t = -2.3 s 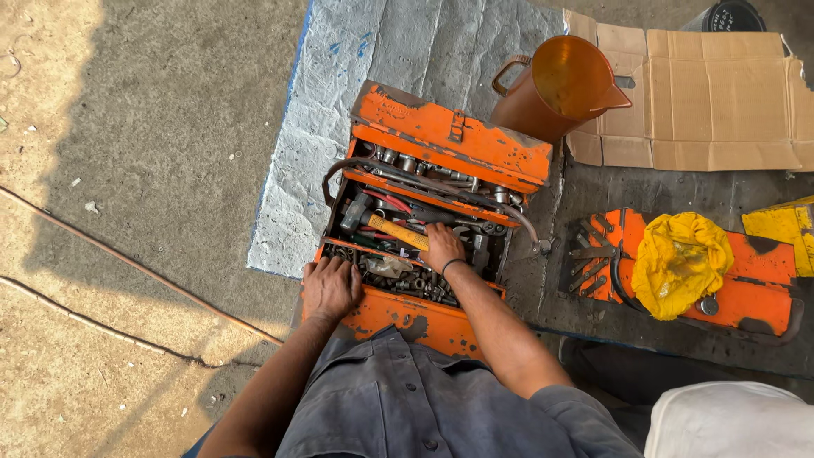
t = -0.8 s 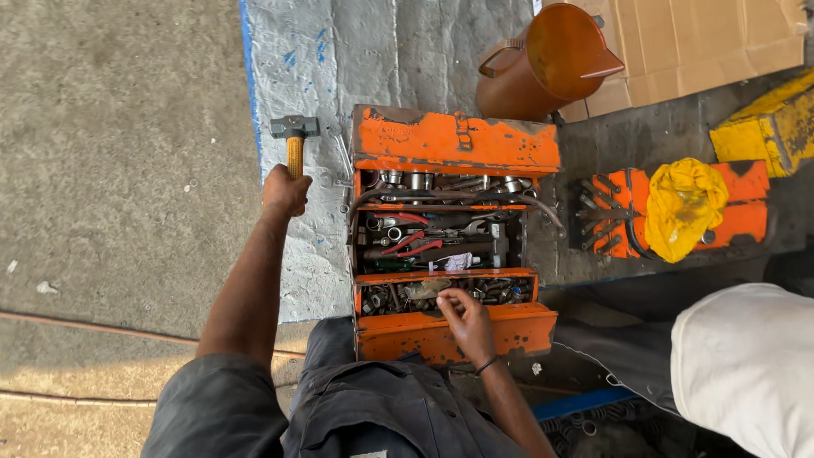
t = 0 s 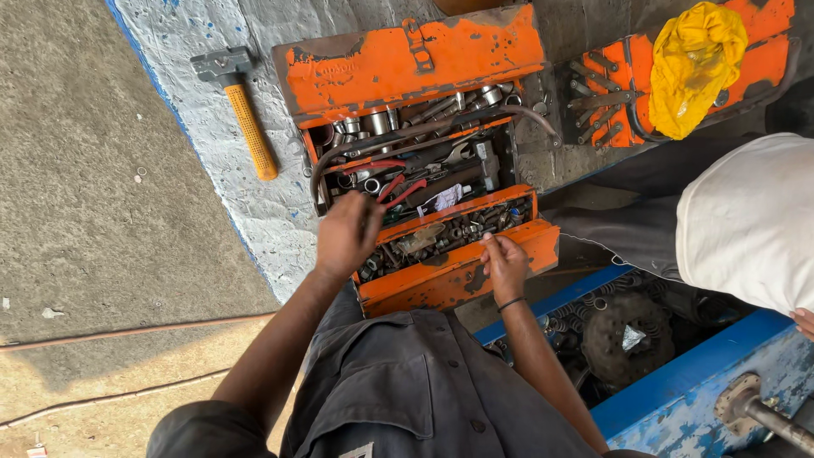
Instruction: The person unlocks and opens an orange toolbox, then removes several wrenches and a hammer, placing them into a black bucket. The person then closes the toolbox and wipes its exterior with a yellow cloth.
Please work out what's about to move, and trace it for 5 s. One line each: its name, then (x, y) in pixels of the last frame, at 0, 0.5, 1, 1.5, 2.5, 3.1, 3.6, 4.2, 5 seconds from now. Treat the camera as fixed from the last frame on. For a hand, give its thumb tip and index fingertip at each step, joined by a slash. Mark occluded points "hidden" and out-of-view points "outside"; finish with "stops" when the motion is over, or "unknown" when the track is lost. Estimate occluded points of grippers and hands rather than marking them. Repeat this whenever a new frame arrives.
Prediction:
orange metal toolbox with latch: (420, 172) (420, 172) (420, 172) (420, 172) (420, 172) (420, 172) (420, 172) (416, 170) (444, 181)
long screwdriver with green handle: hidden hidden (382, 221) (382, 221) (210, 43) (257, 97) hidden hidden (315, 148)
left hand: (377, 211)/(369, 213) (409, 220)/(400, 222) (475, 197)/(475, 194) (471, 197)/(472, 193) (153, 69)/(157, 60) (268, 137)/(270, 127) (311, 138)/(295, 146) (323, 153)/(321, 148) (370, 266)/(362, 264)
right hand: (488, 236)/(481, 241) (507, 235)/(494, 241) (503, 233)/(489, 240) (500, 232)/(486, 239) (498, 224)/(484, 230) (499, 231)/(485, 236) (496, 228)/(482, 232) (498, 224)/(483, 228) (484, 155)/(482, 153)

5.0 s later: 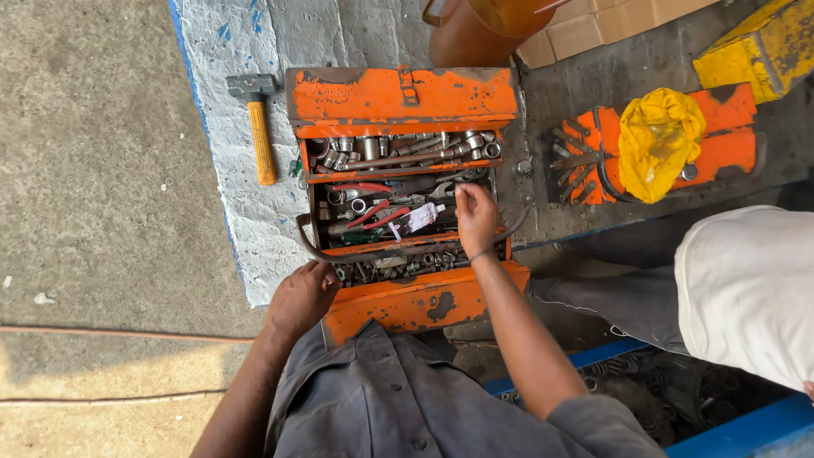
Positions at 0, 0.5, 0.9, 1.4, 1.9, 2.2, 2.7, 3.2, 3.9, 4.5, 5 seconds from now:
steel socket extension bar: (404, 158) (404, 158) (426, 160) (386, 250) (360, 267) (362, 268) (356, 280) (352, 263) (325, 305) (340, 322) (342, 317)
long steel wrench bar: hidden hidden (393, 177) (393, 177) (393, 177) (390, 182) (400, 172) (359, 258) (325, 292) (340, 305) (344, 312)
left hand: (334, 281)/(328, 279) (331, 325)/(318, 323) (340, 297)/(332, 298) (385, 231)/(400, 241) (351, 259)/(368, 269) (360, 257)/(372, 265) (355, 265)/(368, 273) (352, 244)/(359, 253) (332, 299)/(328, 319) (345, 312)/(335, 311) (339, 324)/(330, 329)
right hand: (458, 189)/(458, 188) (435, 147)/(447, 151) (446, 167)/(460, 185) (420, 255)/(429, 266) (427, 175)/(430, 169) (437, 175)/(433, 166) (445, 177)/(444, 171) (410, 305)/(402, 281) (627, 245)/(611, 250) (459, 222)/(460, 222) (436, 243)/(436, 243)

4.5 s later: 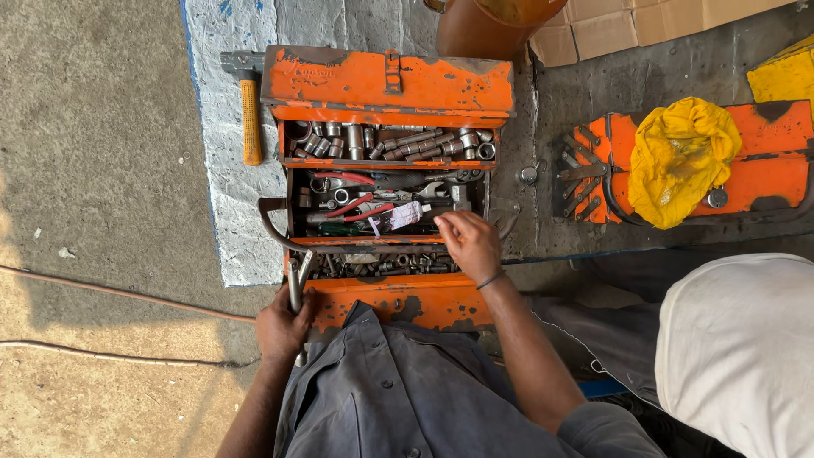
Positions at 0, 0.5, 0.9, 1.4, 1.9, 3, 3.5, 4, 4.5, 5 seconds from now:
steel socket extension bar: (295, 299) (303, 298) (303, 299) (306, 300) (310, 301) (315, 299) stops
long steel wrench bar: (303, 282) (308, 290) (309, 293) (312, 294) (315, 295) stops
small steel sockets: hidden hidden hidden hidden (448, 146) (446, 152) (437, 218) (379, 153) (377, 148) (383, 156)
left hand: (312, 291)/(304, 289) (307, 302)/(296, 306) (306, 303)/(297, 308) (309, 305)/(299, 308) (314, 308)/(301, 311) (318, 308)/(305, 308) stops
right hand: (438, 218)/(441, 219) (415, 236)/(417, 237) (417, 200)/(418, 197) (426, 204)/(434, 191) (438, 141)/(456, 136) (473, 143)/(469, 144) (429, 191)/(428, 196) (365, 161)/(385, 154) (369, 166)/(377, 150) (378, 162)/(382, 151)

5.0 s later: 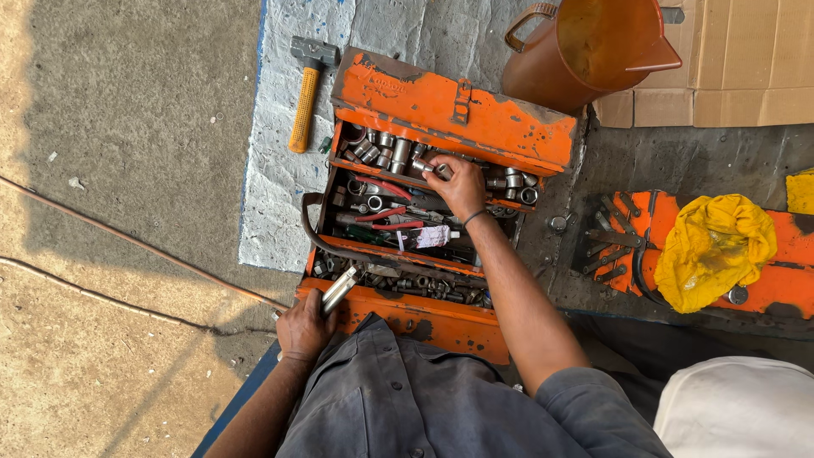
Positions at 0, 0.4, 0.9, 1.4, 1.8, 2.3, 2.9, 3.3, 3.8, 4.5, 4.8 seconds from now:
orange metal toolbox with latch: (435, 206) (435, 206) (435, 206) (435, 206) (435, 206) (426, 203) (416, 230) (417, 251) (420, 244) (435, 245) (421, 238)
steel socket extension bar: (331, 294) (329, 292) (332, 292) (329, 293) (332, 289) (331, 289) (330, 294) (328, 289) (330, 275) (289, 304) (289, 306)
long steel wrench bar: (338, 294) (335, 293) (339, 292) (337, 293) (339, 290) (339, 290) (339, 291) (336, 290) (338, 275) (298, 303) (297, 304)
small steel sockets: (432, 169) (452, 202) (500, 212) (410, 213) (424, 185) (469, 88) (466, 146) (455, 192) (439, 282) (530, 222) (490, 298)
left hand: (331, 305)/(318, 304) (329, 304)/(318, 301) (333, 303)/(322, 300) (332, 305)/(318, 302) (335, 301)/(320, 299) (338, 301)/(320, 300) (335, 307)/(320, 307) (332, 303)/(316, 300) (331, 291)/(320, 283) (297, 311)/(291, 307) (297, 315)/(288, 311)
right hand: (425, 174)/(431, 165) (440, 210)/(446, 196) (511, 194)/(495, 194) (399, 191)/(393, 193) (396, 179)/(392, 175) (459, 87)/(467, 76) (452, 143)/(464, 124) (440, 185)/(446, 167) (427, 286)/(436, 272) (523, 215)/(535, 204) (474, 284)/(469, 281)

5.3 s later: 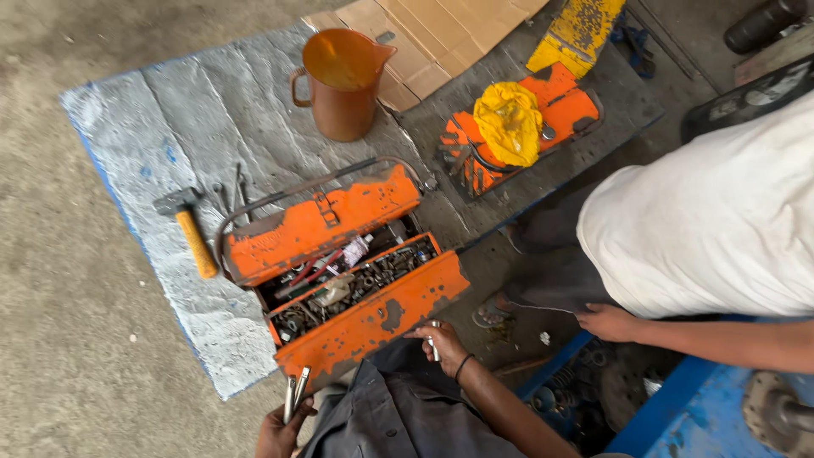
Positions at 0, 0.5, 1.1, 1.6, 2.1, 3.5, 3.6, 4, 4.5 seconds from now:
orange metal toolbox with latch: (343, 270) (336, 246) (322, 223) (321, 229) (322, 232) (308, 244) (306, 243) (320, 242) (320, 242)
steel socket extension bar: (289, 405) (276, 379) (262, 317) (278, 254) (268, 254) (261, 258) (260, 250) (263, 257) (268, 327)
long steel wrench bar: (299, 394) (284, 368) (268, 309) (284, 248) (274, 248) (278, 238) (281, 233) (272, 246) (255, 303)
small steel sockets: (434, 346) (421, 300) (400, 252) (309, 171) (298, 192) (338, 228) (337, 229) (338, 232) (263, 282)
left hand: (310, 397)/(311, 400) (295, 367)/(303, 381) (266, 312)/(260, 315) (291, 255)/(266, 243) (290, 259)/(258, 257) (274, 245)/(260, 240) (267, 238)/(262, 228) (275, 257)/(255, 260) (236, 290)/(256, 293)
right hand: (419, 330)/(420, 333) (414, 292)/(417, 294) (388, 254)/(385, 255) (311, 188)/(308, 173) (309, 204)/(300, 198) (335, 240)/(345, 231) (333, 241)/(343, 232) (337, 246)/(343, 236) (274, 273)/(262, 266)

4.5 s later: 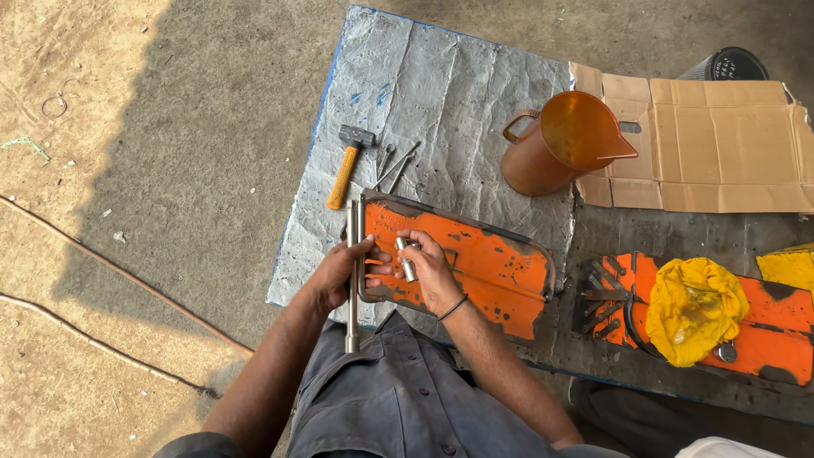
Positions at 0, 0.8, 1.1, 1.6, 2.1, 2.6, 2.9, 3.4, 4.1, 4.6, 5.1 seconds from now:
steel socket extension bar: (352, 274) (344, 261) (345, 240) (367, 205) (371, 188) (371, 188) (371, 188) hidden hidden hidden hidden
long steel wrench bar: (361, 248) (350, 234) (353, 220) (379, 182) (386, 185) (386, 185) (386, 185) hidden hidden hidden hidden
small steel sockets: (407, 258) (325, 224) (336, 204) (372, 181) (382, 170) (382, 170) hidden hidden hidden hidden hidden
black bucket: hidden hidden hidden hidden hidden hidden hidden hidden (484, 372) (489, 353) outside
left hand: (370, 235)/(378, 249) (346, 226)/(356, 227) (354, 215)/(354, 207) (379, 192)/(375, 185) (371, 195)/(374, 193) (384, 215)/(379, 216) (501, 313)/(503, 303) (577, 387)/(596, 353) (547, 380)/(563, 352) (543, 379)/(565, 356) (539, 380)/(567, 359)
right hand: (405, 249)/(399, 234) (362, 251)/(363, 224) (414, 272)/(449, 255) (393, 289)/(439, 257) (390, 286)/(434, 257) (397, 275)/(440, 246) (469, 332)/(476, 328) (505, 454)/(502, 457) (488, 396)/(493, 399) (480, 381)/(490, 389) outside

